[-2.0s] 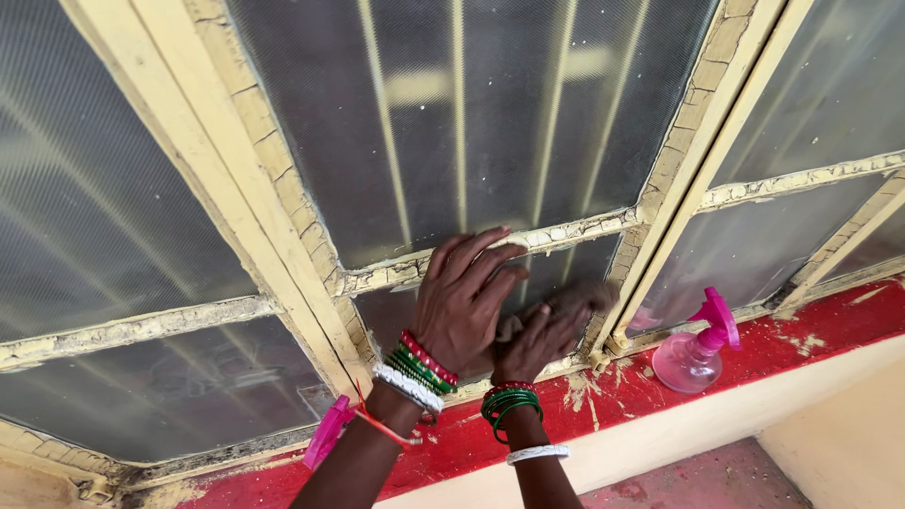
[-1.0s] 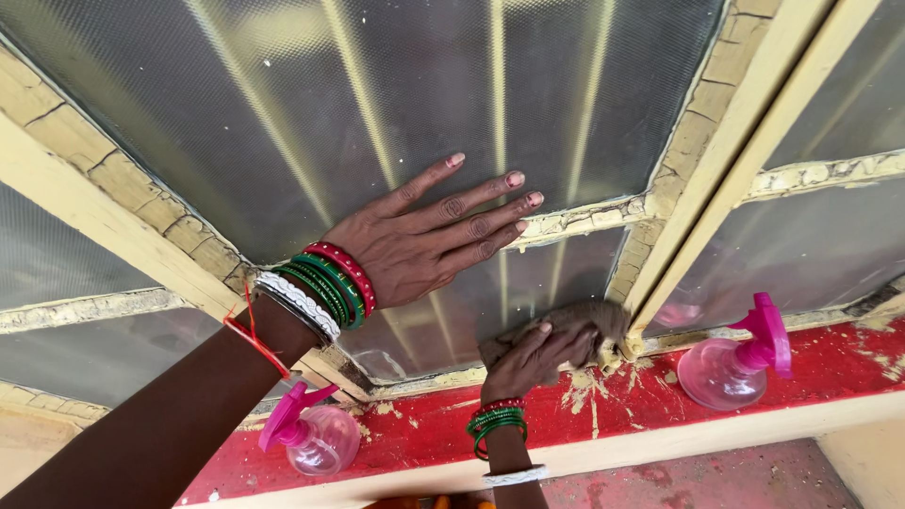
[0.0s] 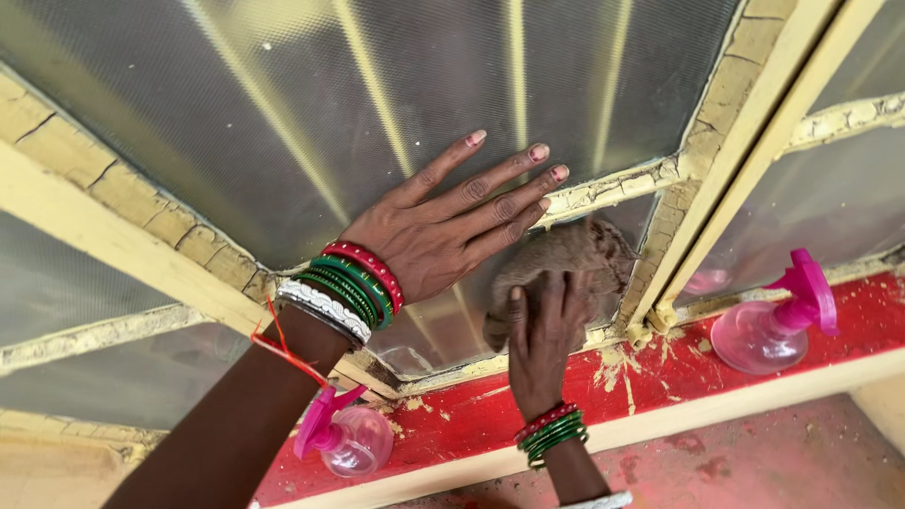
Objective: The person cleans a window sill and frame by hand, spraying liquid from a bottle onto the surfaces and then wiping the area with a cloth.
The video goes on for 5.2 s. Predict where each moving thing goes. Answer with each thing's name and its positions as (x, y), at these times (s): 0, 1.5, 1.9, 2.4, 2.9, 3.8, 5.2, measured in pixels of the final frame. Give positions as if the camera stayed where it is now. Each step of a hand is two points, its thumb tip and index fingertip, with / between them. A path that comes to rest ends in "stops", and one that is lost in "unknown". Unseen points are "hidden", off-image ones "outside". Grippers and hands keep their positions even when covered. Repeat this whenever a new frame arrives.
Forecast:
brown cleaning cloth: (563, 269) (591, 326) (525, 352) (560, 308) (581, 329) (594, 299) (645, 294)
left hand: (491, 238)/(548, 201) (500, 231)/(551, 199) (502, 233)/(549, 201) (497, 229)/(536, 203) (488, 222)/(530, 201) (490, 219)/(524, 202) (490, 229)/(528, 208)
right hand: (518, 293)/(557, 259) (560, 330)/(613, 313) (530, 336)/(546, 325) (518, 325)/(580, 302) (562, 317)/(598, 302) (561, 303)/(606, 274) (600, 304)/(651, 280)

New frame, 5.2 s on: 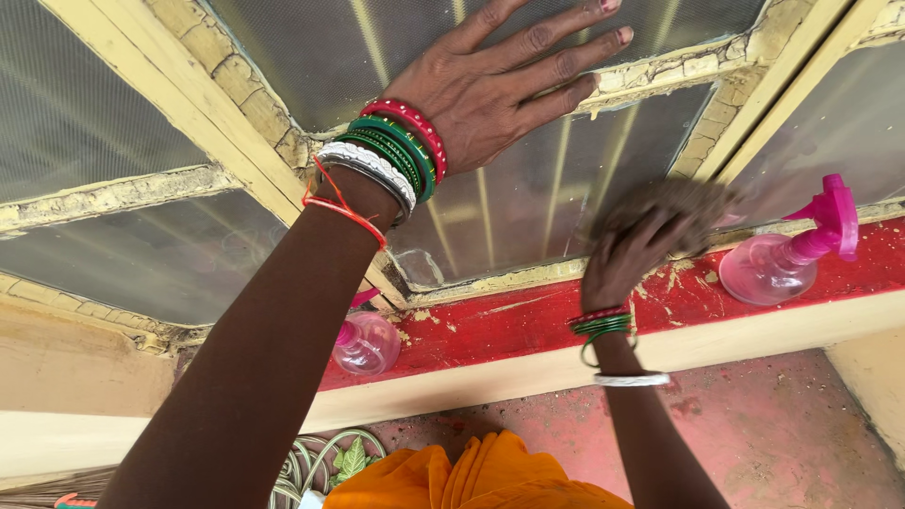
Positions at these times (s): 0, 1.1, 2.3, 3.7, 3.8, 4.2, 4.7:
brown cleaning cloth: (662, 212) (728, 82) (461, 240) (435, 205) (432, 234) (436, 245) (444, 254)
left hand: (531, 100)/(573, 79) (504, 98)/(604, 61) (324, 81)/(361, 42) (275, 84)/(322, 33) (281, 83)/(322, 39) (276, 89)/(316, 31) (306, 91)/(325, 25)
right hand: (615, 222)/(669, 198) (643, 132)/(679, 82) (444, 274)/(398, 263) (418, 256)/(379, 249) (430, 274)/(394, 270) (439, 284)/(405, 277) (439, 287)/(405, 280)

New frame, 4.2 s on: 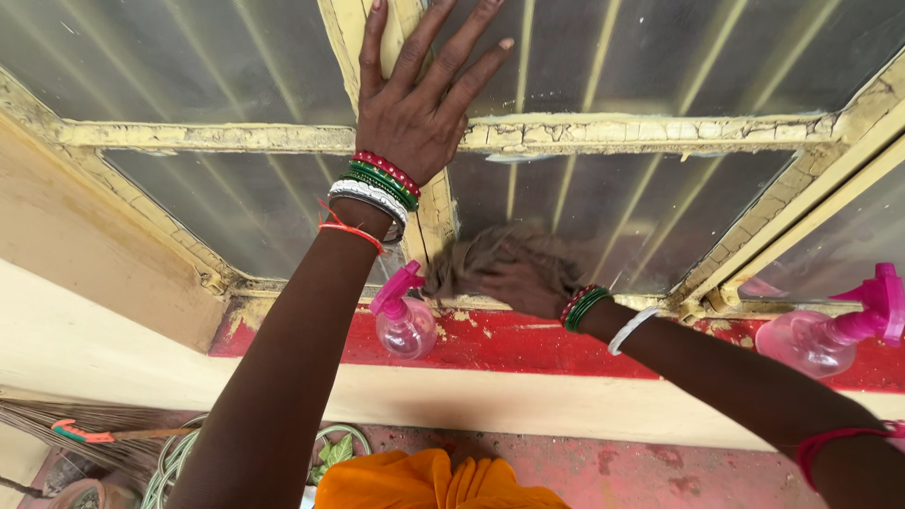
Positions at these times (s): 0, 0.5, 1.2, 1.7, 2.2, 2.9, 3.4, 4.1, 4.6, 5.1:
brown cleaning cloth: (498, 259) (500, 270) (574, 301) (573, 248) (772, 165) (649, 165) (658, 290) (629, 253) (659, 241) (628, 288)
left hand: (439, 89)/(497, 50) (454, 96)/(499, 48) (447, 95)/(493, 46) (510, 180)/(549, 137) (520, 194)/(553, 147) (514, 195)/(545, 149) (516, 197)/(546, 154) (516, 193)/(540, 154) stops
right hand: (492, 295)/(463, 281) (486, 300)/(459, 285) (562, 334)/(537, 314) (561, 296)/(543, 262) (693, 203)/(737, 161) (597, 216)/(615, 172) (641, 284)/(686, 285) (600, 268)/(634, 246) (618, 252)/(656, 238) (609, 294)/(647, 282)

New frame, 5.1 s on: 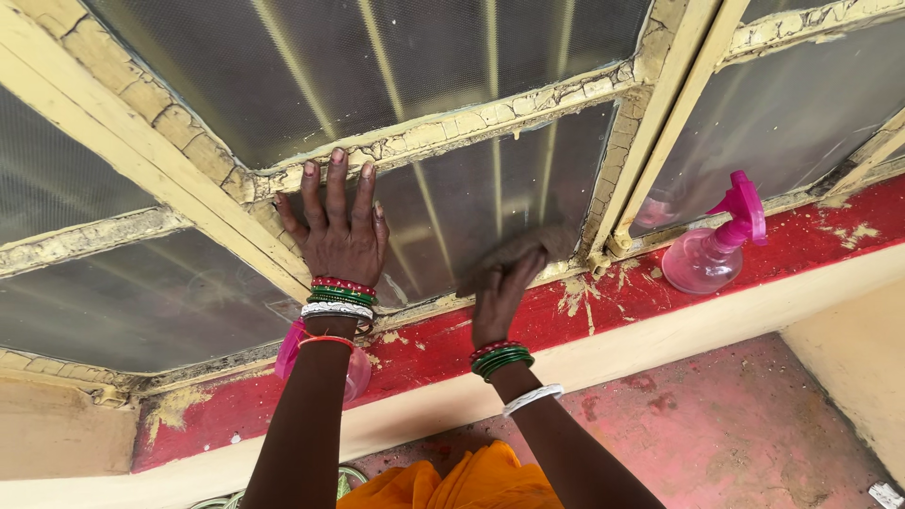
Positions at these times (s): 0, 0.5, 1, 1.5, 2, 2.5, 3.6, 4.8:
brown cleaning cloth: (518, 257) (535, 160) (530, 279) (555, 171) (539, 278) (552, 209) (551, 271) (561, 209)
right hand: (502, 269)/(534, 246) (502, 210)/(550, 169) (521, 266)/(548, 257) (527, 204)/(574, 167) (530, 261)/(560, 250) (518, 236)/(559, 205) (527, 281)/(573, 250) (524, 226)/(571, 193)

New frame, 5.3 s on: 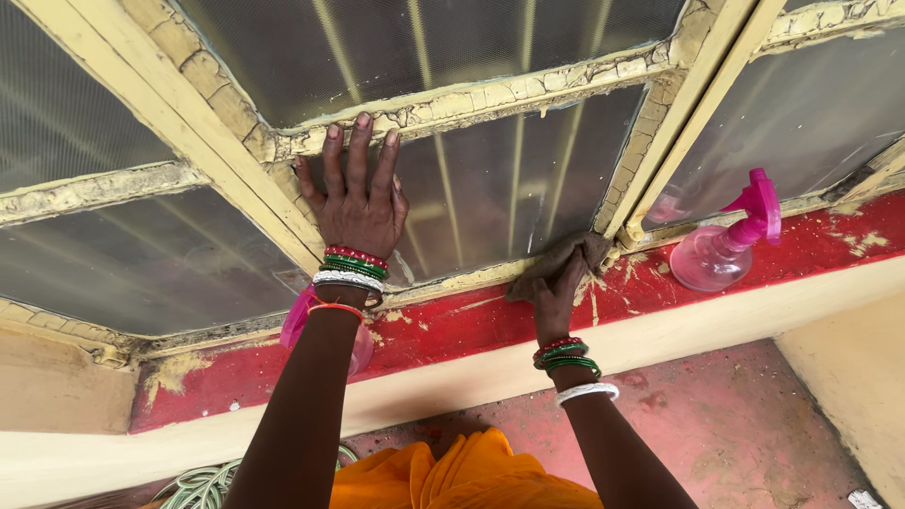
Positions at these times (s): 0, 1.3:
brown cleaning cloth: (560, 260) (538, 208)
right hand: (533, 279)/(581, 247) (468, 249)/(487, 207)

